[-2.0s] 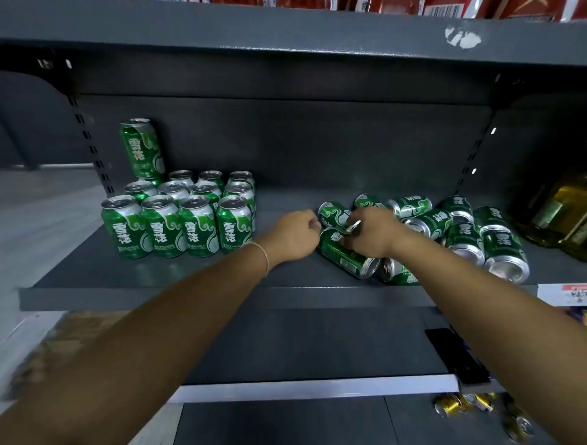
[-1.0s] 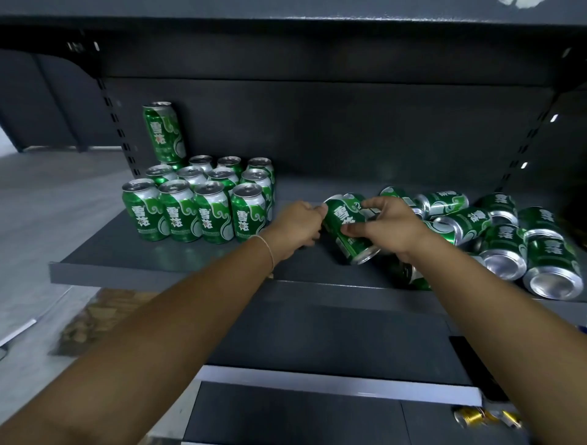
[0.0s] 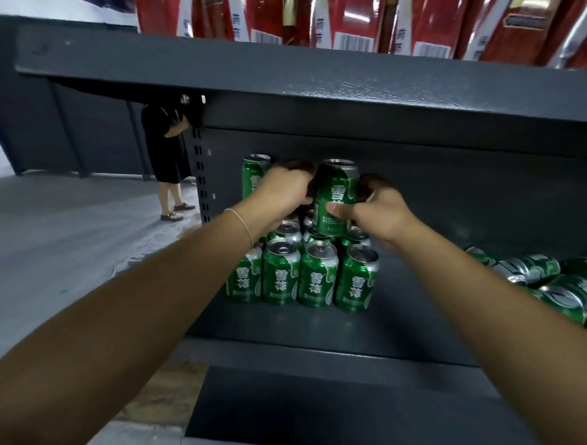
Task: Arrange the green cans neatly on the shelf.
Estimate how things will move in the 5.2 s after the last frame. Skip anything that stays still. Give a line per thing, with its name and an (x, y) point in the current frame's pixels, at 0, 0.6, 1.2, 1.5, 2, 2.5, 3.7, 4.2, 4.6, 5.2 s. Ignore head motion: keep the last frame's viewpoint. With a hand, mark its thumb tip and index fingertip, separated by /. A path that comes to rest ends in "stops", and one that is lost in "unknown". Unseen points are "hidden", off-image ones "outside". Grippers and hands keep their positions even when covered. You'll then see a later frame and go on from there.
green beer can: (336, 197) (299, 183) (291, 185) stops
green beer can: (459, 278) (459, 278) (459, 278) (459, 278) (459, 278) (459, 278) (441, 241) (368, 189) (332, 183) (324, 188)
left hand: (315, 170)/(320, 169) (275, 187)/(283, 182) (263, 207)/(270, 209) (259, 210)/(271, 211) (263, 209)/(275, 207) (376, 208)/(377, 203) (422, 228)/(420, 220) (337, 206)/(341, 204) (304, 213)/(311, 213) (304, 224)/(311, 218)
right hand: (319, 206)/(342, 186) (285, 196)/(309, 177) (282, 194)/(303, 180) (279, 193)/(299, 182) (284, 195)/(310, 176) (415, 212)/(413, 212) (431, 242)/(435, 234) (360, 198)/(370, 183) (322, 185)/(339, 170) (318, 190)/(339, 172)

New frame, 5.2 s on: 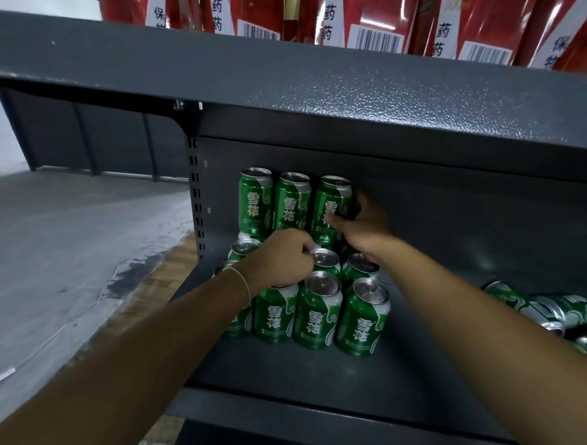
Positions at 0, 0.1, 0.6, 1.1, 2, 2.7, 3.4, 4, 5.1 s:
green beer can: hidden hidden hidden hidden (518, 302) (461, 241) (385, 210) (368, 215) (366, 215)
left hand: (305, 251)/(314, 244) (305, 253)/(315, 242) (307, 254)/(315, 246) (379, 246)/(388, 226) (485, 301)/(483, 276) (445, 265)/(442, 262) (339, 251)/(349, 246) (341, 264)/(355, 252) (376, 265)/(378, 254)
right hand: (324, 212)/(348, 192) (322, 213)/(344, 193) (322, 213)/(342, 194) (418, 229)/(420, 212) (512, 318)/(532, 309) (469, 245)/(453, 245) (365, 226)/(381, 215) (359, 226)/(372, 210) (410, 239)/(409, 221)

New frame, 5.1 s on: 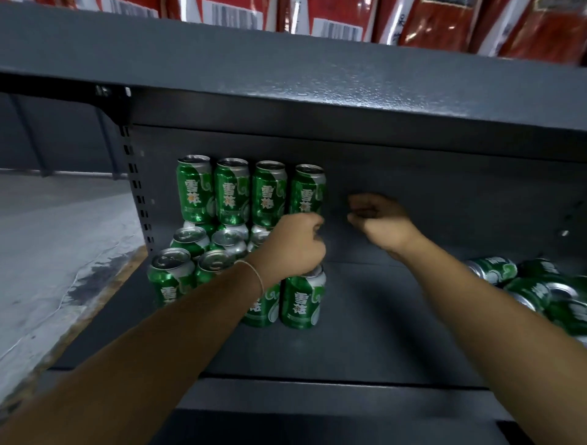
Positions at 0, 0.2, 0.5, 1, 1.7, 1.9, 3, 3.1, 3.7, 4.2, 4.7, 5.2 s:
green beer can: (484, 316) (484, 316) (484, 316) (494, 316) (413, 243) (367, 220) (194, 202) stops
left hand: (312, 241)/(317, 232) (364, 251)/(373, 234) (429, 280)/(437, 262) (447, 306)/(450, 296) (376, 252)/(376, 219) (328, 238)/(333, 222) (150, 249)/(168, 229) (150, 249)/(168, 233) (149, 249)/(167, 236) (214, 232)/(234, 202) (391, 269)/(406, 239) (482, 331)/(482, 306)
right hand: (349, 217)/(349, 200) (407, 237)/(404, 225) (472, 291)/(472, 282) (489, 335)/(476, 292) (406, 249)/(411, 231) (356, 223)/(363, 209) (168, 200)/(222, 180) (167, 201)/(220, 182) (159, 204)/(216, 183) (265, 193)/(267, 187) (438, 252)/(430, 247) (536, 375)/(501, 323)

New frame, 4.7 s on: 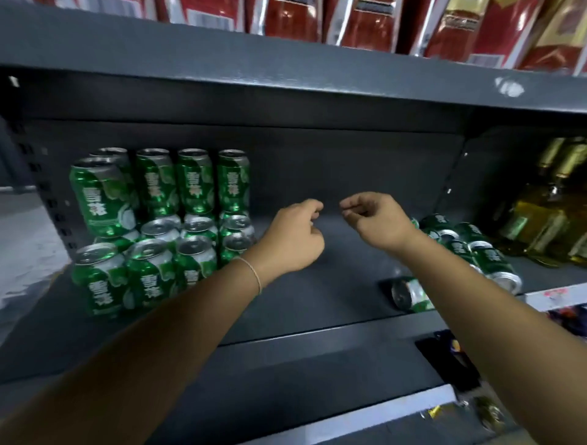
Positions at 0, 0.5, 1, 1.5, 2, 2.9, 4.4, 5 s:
green beer can: (413, 295) (413, 295) (412, 288) (352, 235) (261, 186) (164, 193) (155, 196) (155, 196)
left hand: (309, 230)/(320, 205) (386, 269)/(387, 252) (381, 277)/(381, 255) (324, 236)/(320, 210) (220, 212)/(227, 189) (123, 255)/(149, 253) (306, 217)/(307, 184) (391, 240)/(390, 214)
right hand: (347, 213)/(341, 209) (424, 294)/(401, 263) (419, 305)/(404, 275) (349, 239)/(352, 224) (242, 187)/(255, 173) (133, 188)/(186, 168) (330, 192)/(329, 185) (409, 250)/(418, 219)

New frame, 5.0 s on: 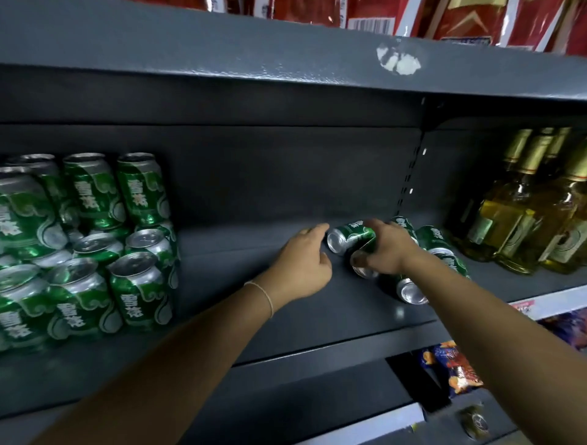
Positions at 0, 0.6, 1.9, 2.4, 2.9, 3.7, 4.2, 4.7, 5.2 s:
green beer can: (368, 259) (369, 256) (190, 198) (92, 197) (67, 204) (77, 209) stops
left hand: (321, 253)/(324, 222) (325, 259)/(331, 231) (204, 202)/(205, 202) (95, 213)/(99, 197) (46, 275)/(50, 288) (47, 275)/(45, 282) (110, 234)/(126, 200) (283, 227)/(285, 195) (317, 236)/(314, 212)
right hand: (352, 262)/(366, 225) (366, 271)/(371, 237) (195, 176)/(214, 180) (78, 199)/(124, 181) (45, 204)/(109, 171) (51, 210)/(119, 174) (165, 185)/(179, 176) (316, 198)/(322, 200) (344, 223)/(376, 227)

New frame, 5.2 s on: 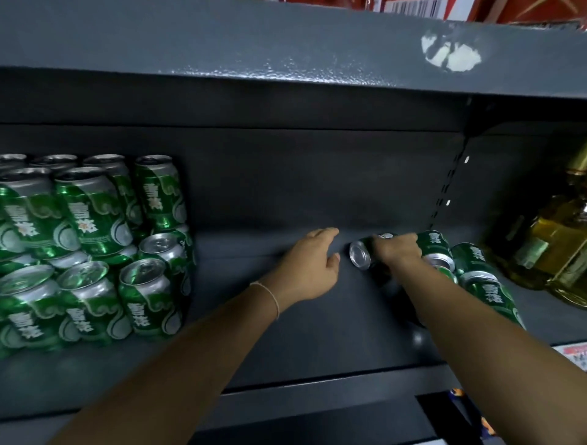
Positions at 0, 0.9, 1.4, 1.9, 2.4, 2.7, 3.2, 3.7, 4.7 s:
green beer can: (370, 251) (324, 232) (233, 206) (160, 201) (149, 210) stops
green beer can: (444, 277) (444, 277) (444, 277) (444, 277) (444, 277) (444, 277) (444, 277) (444, 277) (435, 307)
left hand: (337, 251)/(335, 225) (316, 257)/(297, 236) (244, 249)/(219, 228) (147, 251)/(138, 237) (124, 270)/(121, 278) (123, 269)/(121, 276) (114, 257)/(122, 255) (304, 237)/(308, 221) (386, 283)/(391, 274)
right hand: (369, 236)/(405, 242) (317, 229)/(330, 223) (227, 211)/(244, 194) (153, 216)/(170, 186) (141, 221)/(157, 193) (138, 223)/(155, 196) (154, 220)/(177, 193) (349, 225)/(358, 217) (419, 287)/(434, 267)

